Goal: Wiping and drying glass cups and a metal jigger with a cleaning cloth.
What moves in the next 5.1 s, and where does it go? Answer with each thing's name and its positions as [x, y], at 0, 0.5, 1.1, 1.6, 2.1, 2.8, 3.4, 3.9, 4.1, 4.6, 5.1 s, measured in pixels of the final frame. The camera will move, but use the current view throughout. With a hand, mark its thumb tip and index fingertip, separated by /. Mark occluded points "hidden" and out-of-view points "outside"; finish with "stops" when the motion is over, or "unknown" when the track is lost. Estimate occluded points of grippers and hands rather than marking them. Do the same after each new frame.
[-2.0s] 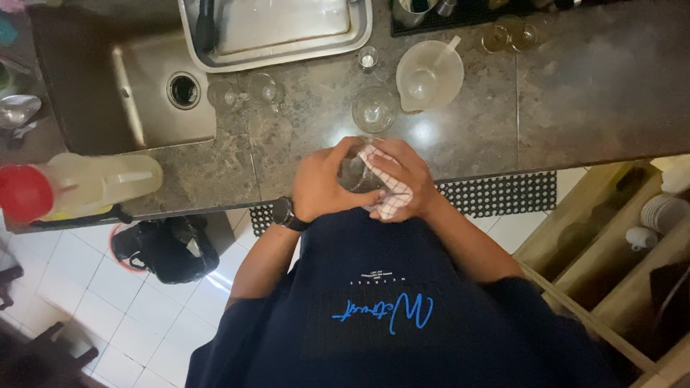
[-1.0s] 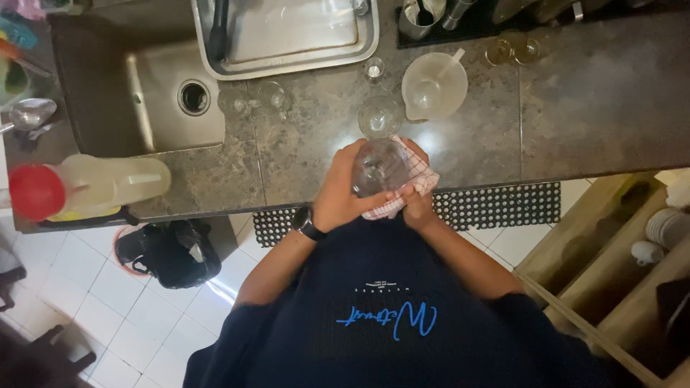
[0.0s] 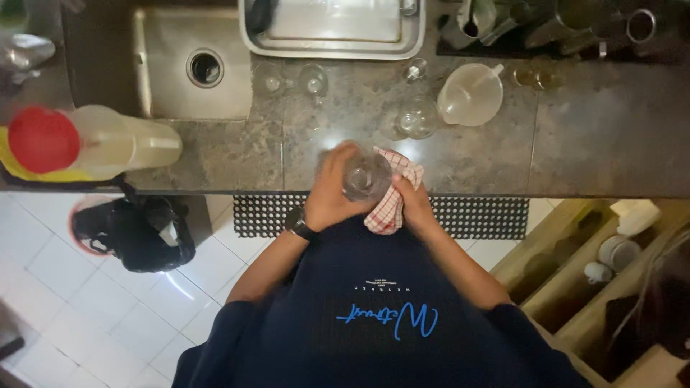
clear wide glass cup: [365, 176] [334, 168] [318, 169] [293, 163] [256, 158] [238, 158] [250, 155] [280, 153] [314, 150] [354, 82] [360, 67]
red and white checkered cloth: [395, 194] [373, 191] [352, 199] [331, 195] [336, 187] [356, 187] [367, 191] [374, 193] [384, 192] [401, 187] [416, 183]
left hand: [379, 197]/[355, 146] [350, 193]/[321, 139] [332, 194]/[312, 142] [312, 181]/[287, 134] [286, 172]/[252, 132] [273, 178]/[235, 144] [280, 177]/[243, 142] [307, 177]/[278, 131] [336, 177]/[313, 125] [360, 110]/[343, 56] [368, 94]/[348, 46]
right hand: [392, 178]/[391, 161] [380, 140]/[355, 148] [359, 153]/[346, 157] [333, 153]/[324, 159] [347, 170]/[328, 163] [364, 170]/[362, 169] [382, 183]/[375, 176] [395, 192]/[391, 185] [391, 188]/[398, 178] [417, 191]/[414, 183] [432, 185]/[430, 181]

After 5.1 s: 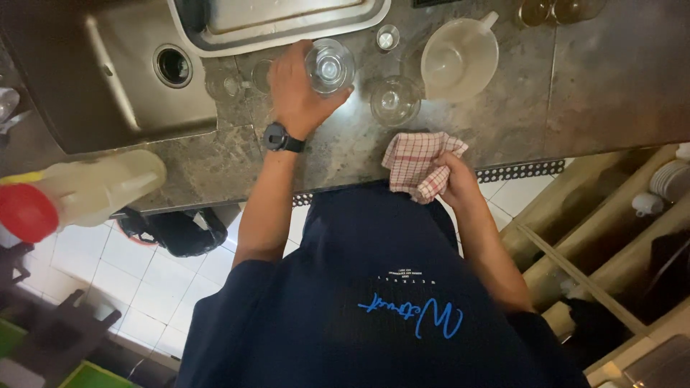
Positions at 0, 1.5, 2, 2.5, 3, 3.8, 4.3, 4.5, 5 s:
clear tapered glass cup: [395, 101] [393, 90] [376, 106] [394, 143] [386, 153] [378, 163] [361, 168] [347, 160] [348, 152]
red and white checkered cloth: [422, 164] [438, 131] [437, 126] [410, 140] [408, 165] [409, 171] [388, 177] [371, 167] [372, 154]
left hand: [346, 89]/[310, 42] [407, 121]/[363, 64] [403, 119]/[367, 83] [414, 171]/[390, 116] [405, 171]/[375, 131] [401, 183]/[366, 141] [380, 187]/[357, 148] [364, 169]/[340, 137] [361, 165]/[347, 128]
right hand: [440, 163]/[438, 159] [466, 110]/[446, 115] [463, 116]/[449, 115] [437, 95]/[394, 110] [406, 128]/[394, 137] [400, 141]/[403, 142] [373, 155]/[385, 163] [358, 178]/[374, 141] [356, 175]/[385, 125]

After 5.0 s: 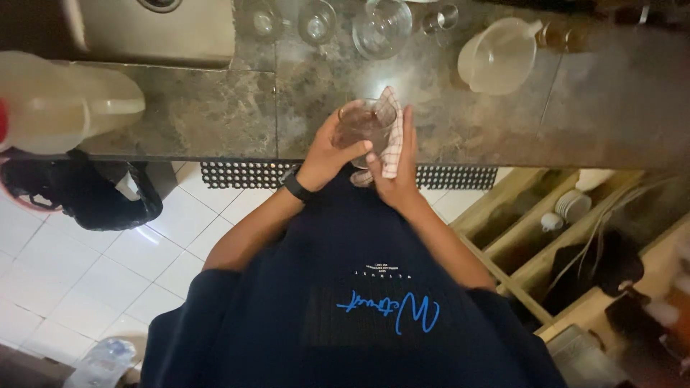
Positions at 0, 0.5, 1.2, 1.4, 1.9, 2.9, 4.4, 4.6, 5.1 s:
clear tapered glass cup: [361, 129] [358, 120] [367, 118] [361, 117] [363, 118] [360, 118] [356, 116] [366, 122] [371, 116]
red and white checkered cloth: [389, 136] [394, 144] [403, 145] [408, 146] [416, 128] [405, 141] [403, 133] [407, 137] [385, 131]
left hand: [373, 146]/[362, 104] [369, 122]/[349, 98] [383, 109]/[350, 89] [389, 99]/[333, 85] [370, 117]/[351, 90] [367, 124]/[355, 94] [374, 127]/[348, 96] [383, 137]/[362, 95] [383, 125]/[367, 92]
right hand: [367, 155]/[410, 108] [373, 148]/[380, 124] [385, 145]/[387, 124] [400, 141]/[392, 127] [398, 122]/[412, 92] [390, 141]/[396, 106] [417, 114]/[393, 113] [428, 132]/[406, 89] [383, 141]/[378, 133]

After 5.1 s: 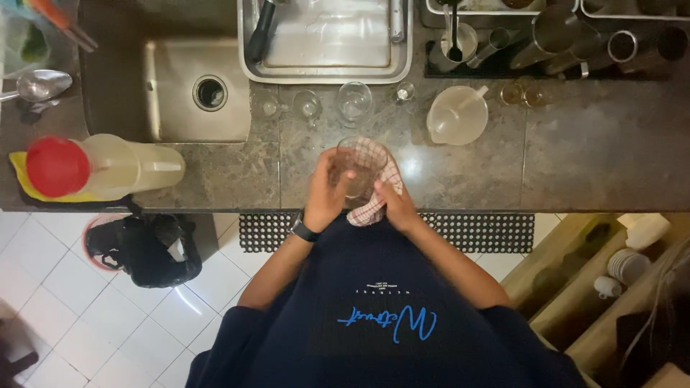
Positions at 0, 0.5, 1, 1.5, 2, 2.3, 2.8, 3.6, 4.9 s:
left hand: [357, 169]/[344, 146] [366, 178]/[338, 145] [363, 178]/[335, 137] [375, 192]/[357, 149] [366, 185]/[357, 152] [354, 172]/[347, 141] [369, 181]/[342, 140] [384, 197]/[354, 137] [382, 183]/[349, 138]
right hand: [377, 190]/[374, 184] [377, 192]/[372, 184] [371, 184]/[376, 155] [375, 186]/[380, 145] [389, 181]/[379, 166] [375, 178]/[386, 144] [388, 181]/[388, 141] stops

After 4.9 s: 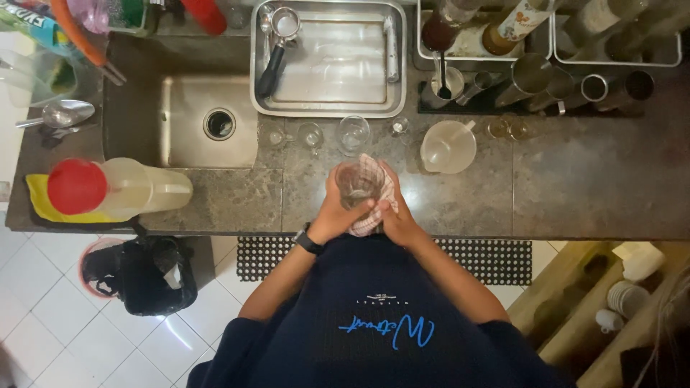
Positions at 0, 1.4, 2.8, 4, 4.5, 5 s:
clear tapered glass cup: [359, 183] [361, 198] [349, 207] [352, 200] [360, 197] [372, 222]
red and white checkered cloth: [378, 197] [382, 215] [372, 221] [372, 221] [379, 206] [392, 243]
left hand: [378, 201]/[347, 160] [374, 223]/[355, 176] [361, 220]/[353, 188] [359, 210]/[351, 175] [374, 208]/[356, 174] [381, 236]/[389, 199]
right hand: [383, 199]/[382, 161] [366, 231]/[365, 190] [346, 250]/[356, 197] [343, 236]/[361, 186] [349, 221]/[372, 189] [384, 259]/[368, 238]

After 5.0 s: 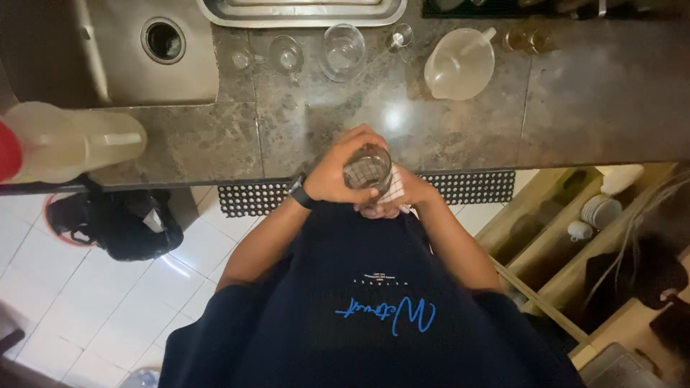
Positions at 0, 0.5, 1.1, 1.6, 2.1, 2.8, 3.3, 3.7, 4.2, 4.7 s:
clear tapered glass cup: [367, 170] [381, 143] [388, 141] [388, 142] [342, 128] [362, 113] [356, 114] [350, 108] stops
red and white checkered cloth: [388, 191] [391, 164] [395, 169] [399, 165] [427, 165] [441, 152] [437, 149] [435, 148] [422, 152] [385, 148]
left hand: [379, 189]/[387, 146] [387, 157]/[352, 128] [360, 153]/[326, 135] [378, 161]/[340, 130] [332, 140]/[293, 117] [360, 126]/[335, 92] [360, 128]/[332, 93] [368, 129]/[323, 93] [395, 107]/[386, 65] [363, 33]/[366, 18]
right hand: [380, 209]/[361, 187] [383, 151]/[394, 147] [380, 171]/[376, 156] [388, 157]/[393, 150] [450, 156]/[427, 153] [455, 143]/[431, 132] [458, 143]/[422, 122] [455, 142]/[419, 121] [442, 140]/[404, 125] [397, 140]/[382, 137]

